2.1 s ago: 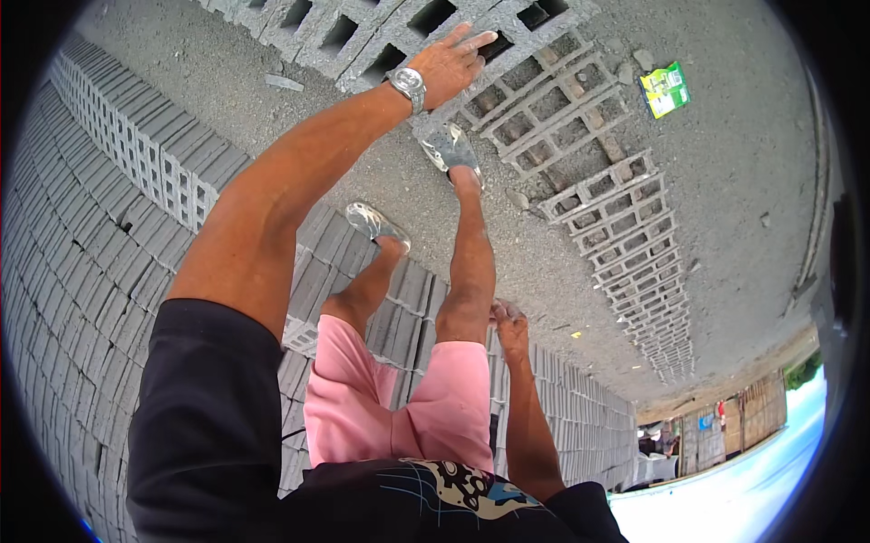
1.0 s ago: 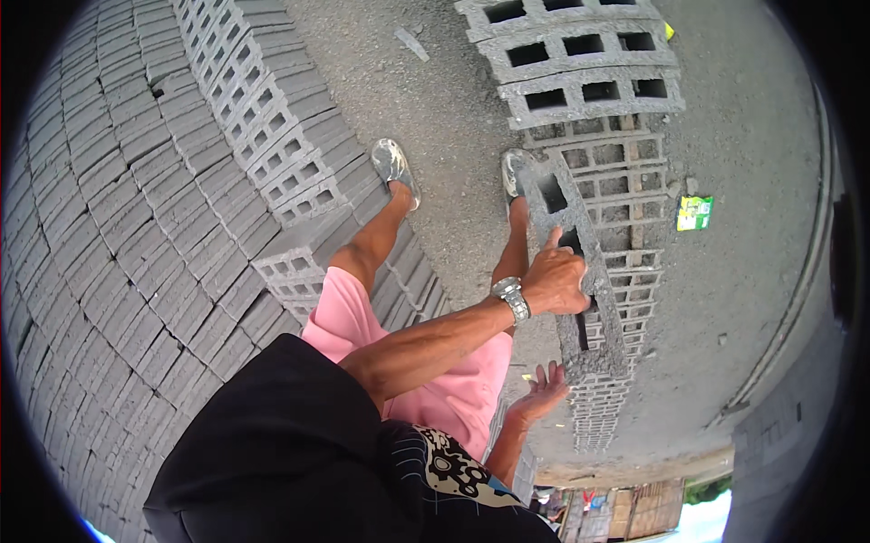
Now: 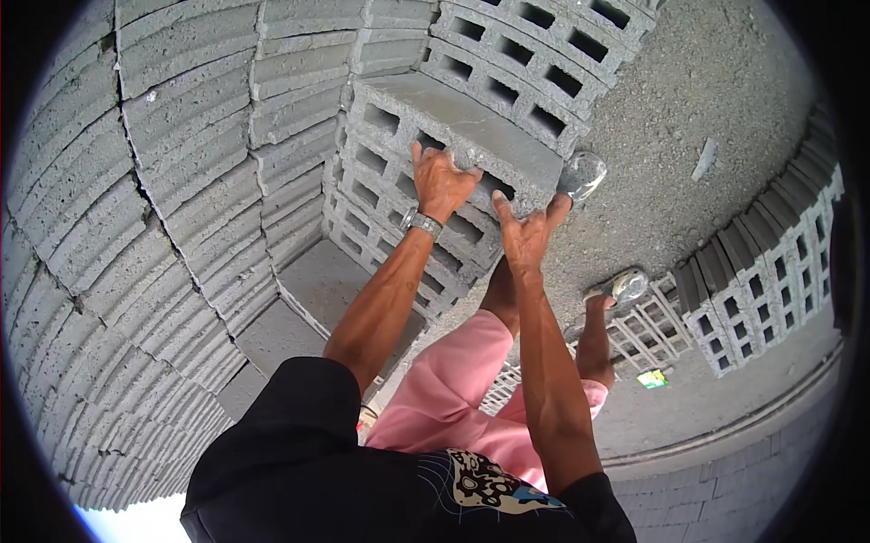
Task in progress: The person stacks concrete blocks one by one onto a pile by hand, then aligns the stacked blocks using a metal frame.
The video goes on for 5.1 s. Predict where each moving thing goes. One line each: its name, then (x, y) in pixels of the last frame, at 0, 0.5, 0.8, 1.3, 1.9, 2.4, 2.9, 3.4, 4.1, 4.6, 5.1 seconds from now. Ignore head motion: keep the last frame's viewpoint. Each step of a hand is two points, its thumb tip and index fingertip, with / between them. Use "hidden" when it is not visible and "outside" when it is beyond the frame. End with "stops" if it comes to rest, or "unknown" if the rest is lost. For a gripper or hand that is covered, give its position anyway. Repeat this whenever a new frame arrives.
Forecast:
gray hollow concrete block: (459, 143) (453, 141) (432, 145) stops
gray hollow concrete block: (715, 346) (715, 346) (715, 346) (715, 346) (710, 333) (650, 390) (661, 261) (488, 98) (481, 103) (452, 104) (452, 104)
left hand: (480, 171)/(450, 162) (461, 174)/(437, 157) (476, 165)/(464, 142) (697, 337)/(706, 344) (704, 317)/(704, 317) (631, 405)/(631, 395) (650, 302)/(643, 278) (512, 136)/(481, 121) (494, 140)/(463, 127) (616, 148)/(612, 119) (730, 310)/(733, 318)
right hand: (502, 199)/(547, 204) (494, 220)/(541, 202) (619, 286)/(619, 286) (586, 365)/(576, 358) (518, 330)/(521, 323) (528, 379)/(519, 370) (646, 377)/(653, 350) (545, 172)/(587, 166) (530, 163)/(601, 156) (665, 310)/(656, 308) (590, 347)/(577, 336)

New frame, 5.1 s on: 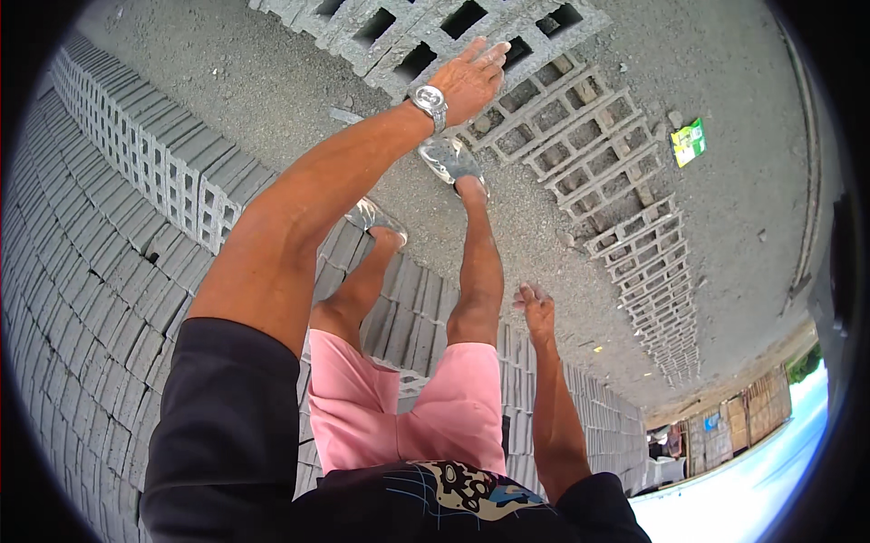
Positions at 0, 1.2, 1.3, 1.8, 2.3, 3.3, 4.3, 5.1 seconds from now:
gray hollow concrete block: (513, 53) (444, 224) (379, 231) (256, 296) (275, 305) hidden hidden (282, 316)
gray hollow concrete block: (464, 19) (464, 19) (464, 19) (464, 19) (464, 19) (464, 19) (475, 25) (286, 210)
left hand: (477, 87)/(499, 69) (471, 262)/(456, 250) (409, 261)/(401, 259) (275, 295)/(274, 300) (295, 300)/(293, 306) (363, 129)/(360, 93) (447, 58)/(447, 55) (334, 236)/(332, 231)
right hand: (523, 285)/(522, 285) (578, 330)/(577, 322) (545, 303)/(555, 279) (278, 297)/(296, 267) (298, 301)/(279, 257) (497, 196)/(511, 195) (441, 289)/(434, 288) (478, 264)/(499, 248)

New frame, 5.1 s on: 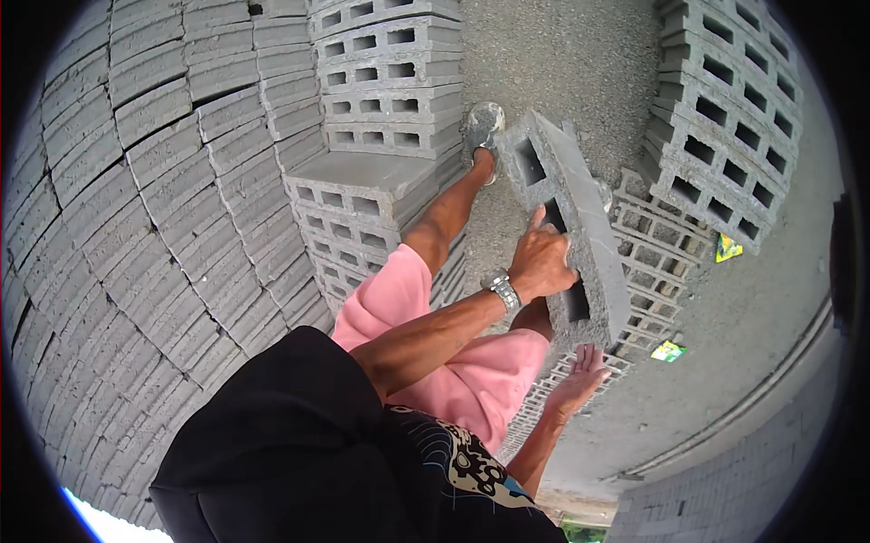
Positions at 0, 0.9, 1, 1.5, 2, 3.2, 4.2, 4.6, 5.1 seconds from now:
gray hollow concrete block: (571, 231) (343, 149) (345, 151) (337, 158) stops
gray hollow concrete block: (719, 209) (719, 209) (719, 209) (719, 209) (719, 209) (676, 292) (334, 106) (342, 108) (342, 113)
left hand: (564, 274)/(559, 262) (376, 163)/(359, 167) (378, 169)/(363, 172) (344, 151)/(334, 145) (676, 210)/(698, 210) (642, 309)/(642, 296) (369, 127)/(354, 135) (378, 132)/(362, 140) (357, 138)/(339, 138)
right hand: (607, 370)/(595, 351) (386, 183)/(426, 142) (390, 179)/(431, 138) (534, 197)/(550, 202) (602, 300)/(593, 299) (538, 327)/(528, 322) (389, 134)/(424, 110) (391, 138)/(434, 99) (410, 147)/(444, 136)

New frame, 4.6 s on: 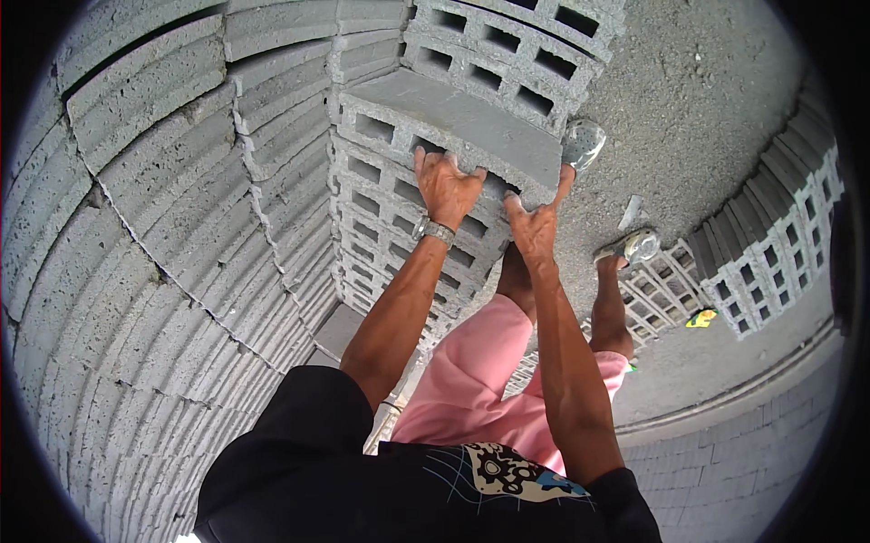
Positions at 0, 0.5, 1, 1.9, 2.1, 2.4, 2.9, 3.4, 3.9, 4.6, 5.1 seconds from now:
gray hollow concrete block: (455, 132) (457, 140) hidden hidden hidden hidden (434, 149) stops
gray hollow concrete block: (734, 310) (734, 310) (734, 310) (724, 320) (709, 347) (684, 348) (672, 186) (480, 88) (471, 93) hidden hidden
left hand: (482, 170)/(455, 166) (457, 170)/(424, 154) (695, 285)/(713, 277) (714, 299)/(715, 298) (689, 340)/(693, 334) (661, 363)/(664, 348) (665, 226)/(646, 204) (507, 137)/(469, 122) (493, 134)/(463, 119) (741, 281)/(755, 278) (747, 261)/(745, 262)
right hand: (510, 198)/(568, 171) (524, 214)/(547, 196) (644, 323)/(636, 317) (581, 324)/(578, 311) (577, 331)/(570, 320) (575, 355)/(571, 342) (685, 282)/(692, 262) (542, 164)/(589, 138) (535, 166)/(591, 134) (667, 313)/(655, 306) (596, 299)/(584, 286)

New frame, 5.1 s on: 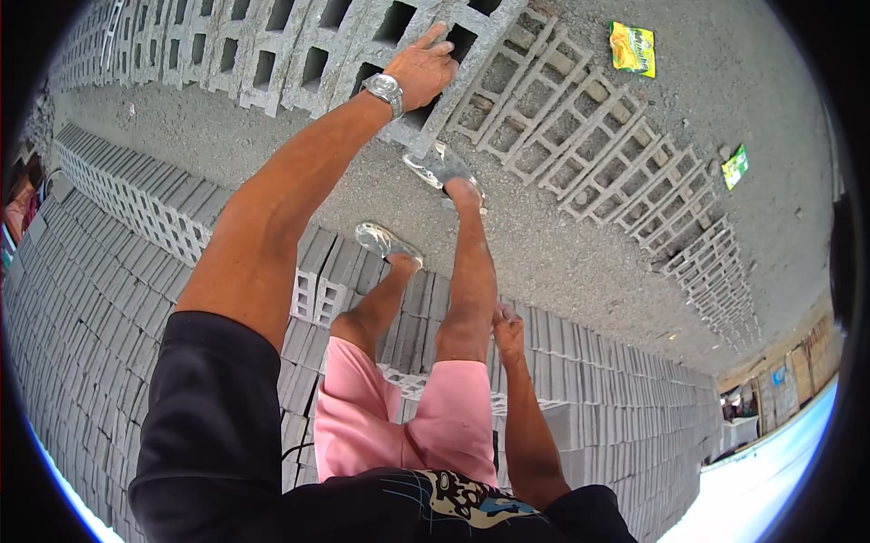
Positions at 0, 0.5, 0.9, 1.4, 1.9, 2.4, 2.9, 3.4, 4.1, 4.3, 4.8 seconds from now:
gray hollow concrete block: (454, 50) (503, 119) (430, 252) (289, 314) (316, 336) (319, 334) (316, 348) stops
gray hollow concrete block: (396, 23) (396, 23) (396, 23) (396, 23) (396, 23) (396, 23) (396, 23) (396, 23) (435, 119) (416, 194) (269, 295)
left hand: (433, 78)/(443, 69) (499, 164)/(495, 154) (451, 290)/(443, 282) (304, 318)/(303, 319) (328, 335)/(329, 340) (329, 340)/(329, 342) (287, 267)/(273, 251) (380, 61)/(399, 40) (445, 167)/(435, 148) (446, 244)/(432, 212) (294, 291)/(295, 289)
right hand: (492, 308)/(489, 306) (488, 325)/(483, 319) (537, 333)/(542, 324) (302, 328)/(309, 294) (334, 334)/(325, 303) (343, 334)/(333, 299) (416, 213)/(440, 200) (480, 288)/(487, 287) (453, 317)/(449, 311) (467, 326)/(467, 320) (282, 312)/(316, 258)

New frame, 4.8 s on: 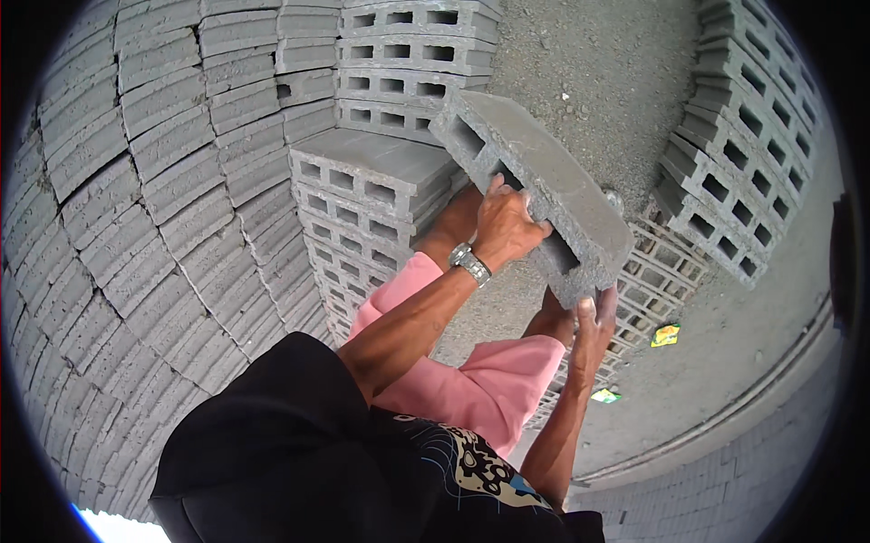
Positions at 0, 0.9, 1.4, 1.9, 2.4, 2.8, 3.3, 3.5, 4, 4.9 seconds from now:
gray hollow concrete block: (537, 197) (368, 130) (359, 134) stops
gray hollow concrete block: (727, 247) (727, 247) (727, 247) (727, 247) (727, 243) (722, 242) (684, 307) (660, 290) (468, 76) (357, 78)
left hand: (546, 226)/(526, 205) (398, 152)/(379, 152) (370, 150)/(353, 147) (684, 246)/(701, 239) (705, 227)/(718, 238) (705, 228)/(703, 225) (651, 315)/(653, 301) (635, 309)/(628, 292) (503, 123)/(481, 118) (390, 111)/(370, 112)
right hand: (593, 296)/(607, 276) (419, 167)/(452, 157) (449, 194)/(481, 179) (633, 299)/(626, 298) (529, 298)/(519, 289) (537, 296)/(535, 284) (531, 319)/(523, 310) (563, 350)/(548, 339) (530, 151)/(568, 156) (414, 122)/(455, 110)

